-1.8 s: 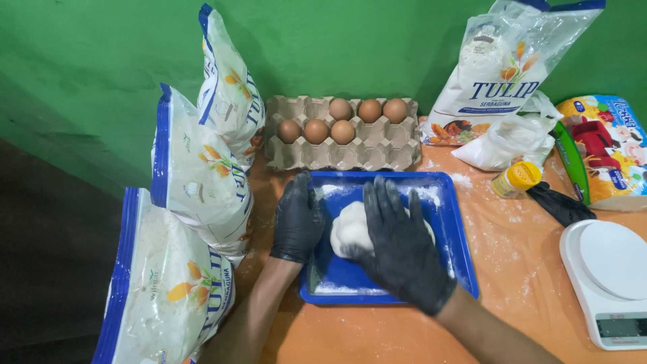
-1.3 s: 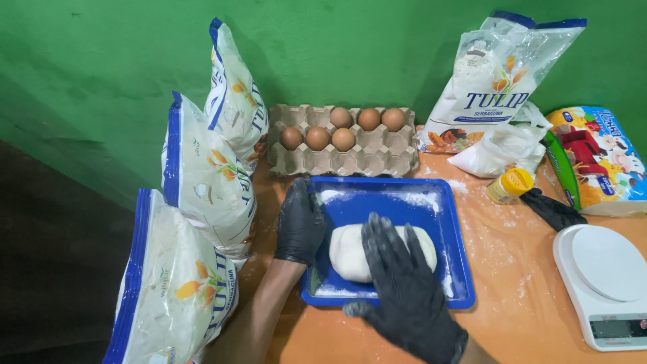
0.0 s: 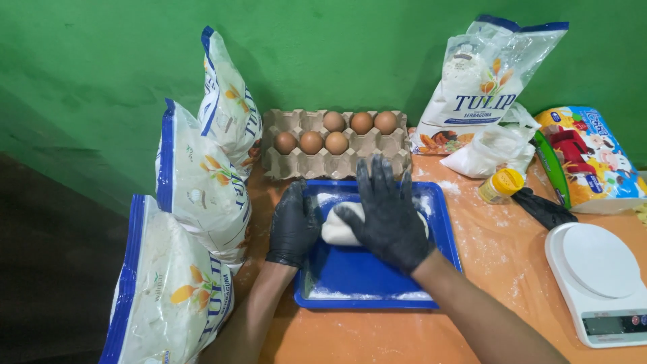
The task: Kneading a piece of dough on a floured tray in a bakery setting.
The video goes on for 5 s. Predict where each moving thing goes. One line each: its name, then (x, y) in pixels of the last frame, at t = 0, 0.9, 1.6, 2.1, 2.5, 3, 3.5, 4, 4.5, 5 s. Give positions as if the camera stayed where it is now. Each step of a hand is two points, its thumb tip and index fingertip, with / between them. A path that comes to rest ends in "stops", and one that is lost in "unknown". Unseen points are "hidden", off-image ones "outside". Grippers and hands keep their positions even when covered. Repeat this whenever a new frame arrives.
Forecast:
white dough: (372, 225) (373, 209) (377, 229) (378, 265) (374, 209) (378, 263) (377, 225) (377, 222) (378, 258) (377, 262)
left hand: (314, 204)/(312, 196) (315, 204)/(312, 193) (307, 204)/(313, 200) (304, 198)/(310, 193) (316, 203)/(311, 187) (312, 199)/(317, 186) (311, 197)/(314, 186) (316, 199)/(296, 177) (303, 190)/(305, 185) (304, 190)/(307, 187)
right hand: (336, 212)/(360, 163) (337, 189)/(362, 147) (345, 233)/(359, 182) (356, 330)/(366, 260) (344, 190)/(364, 149) (363, 317)/(362, 268) (343, 247)/(360, 189) (343, 227)/(361, 175) (354, 316)/(365, 258) (337, 284)/(332, 224)

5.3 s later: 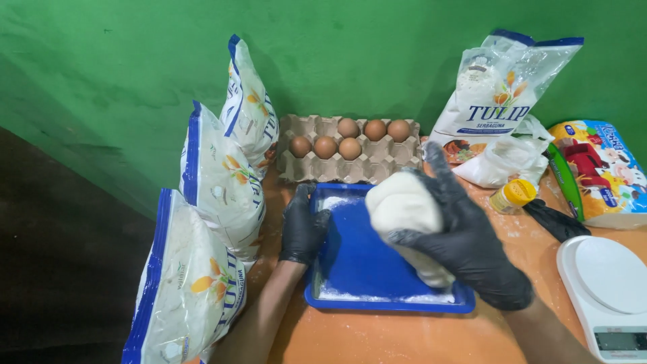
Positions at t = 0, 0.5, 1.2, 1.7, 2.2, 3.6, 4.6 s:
white dough: (408, 220) (394, 227) (389, 243) (395, 257) (396, 259) (443, 226) (400, 259)
right hand: (395, 239)/(420, 164) (383, 244)/(403, 191) (359, 235)/(361, 207) (376, 241)/(373, 214) (369, 252)/(368, 229) (436, 238)/(462, 185) (382, 255)/(374, 219)

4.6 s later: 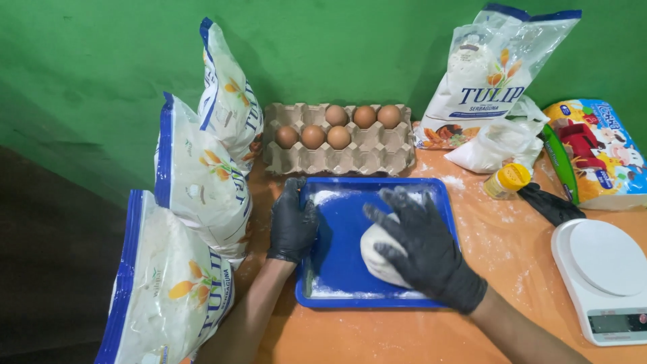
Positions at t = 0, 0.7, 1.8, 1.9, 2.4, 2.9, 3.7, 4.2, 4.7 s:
white dough: (392, 253) (380, 262) (378, 226) (376, 235) (382, 255) (376, 247) (376, 245) (370, 215) (372, 223)
right hand: (373, 249)/(364, 211) (341, 313)/(363, 236) (350, 182)/(374, 141) (352, 193)/(366, 155) (345, 289)/(374, 221) (337, 288)/(367, 213) (337, 298)/(362, 220) (381, 182)/(366, 156) (338, 254)/(349, 198)

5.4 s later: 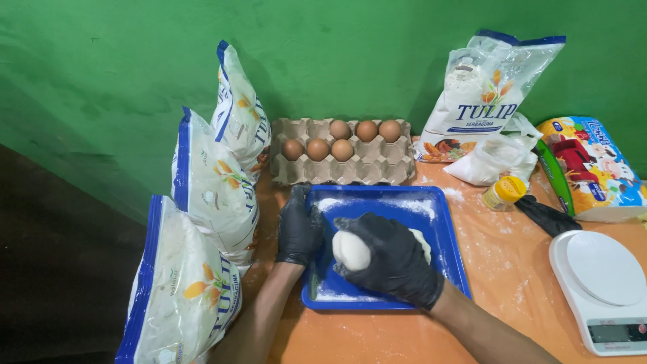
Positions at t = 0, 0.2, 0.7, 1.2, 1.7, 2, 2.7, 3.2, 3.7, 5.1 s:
white dough: (376, 251) (411, 220) (396, 235) (382, 243) (425, 237) (406, 232) (375, 250) (379, 244) (388, 274) (379, 237)
right hand: (339, 262)/(341, 220) (390, 224)/(417, 168) (382, 235)/(400, 198) (346, 264)/(345, 222) (414, 224)/(431, 202) (389, 232)/(404, 200) (342, 265)/(344, 224) (356, 224)/(354, 179) (348, 338)/(373, 255) (337, 248)/(355, 190)

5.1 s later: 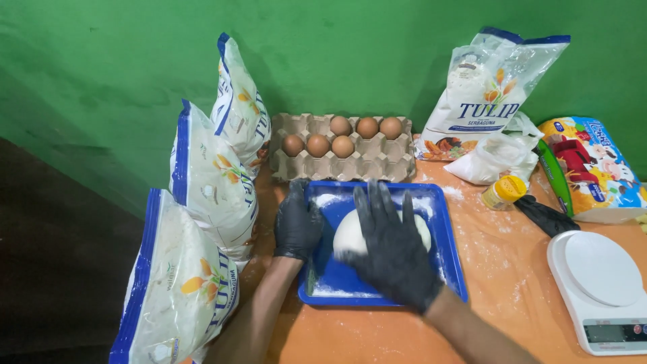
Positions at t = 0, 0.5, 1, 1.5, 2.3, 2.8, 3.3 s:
white dough: (380, 237) (373, 244) (384, 269) (373, 224) (376, 220) (379, 253) (380, 237)
right hand: (337, 247)/(356, 189) (347, 202)/(365, 160) (336, 309)/(362, 233) (339, 185)/(355, 147) (329, 185)/(350, 144) (327, 295)/(350, 229) (326, 254)/(342, 197)

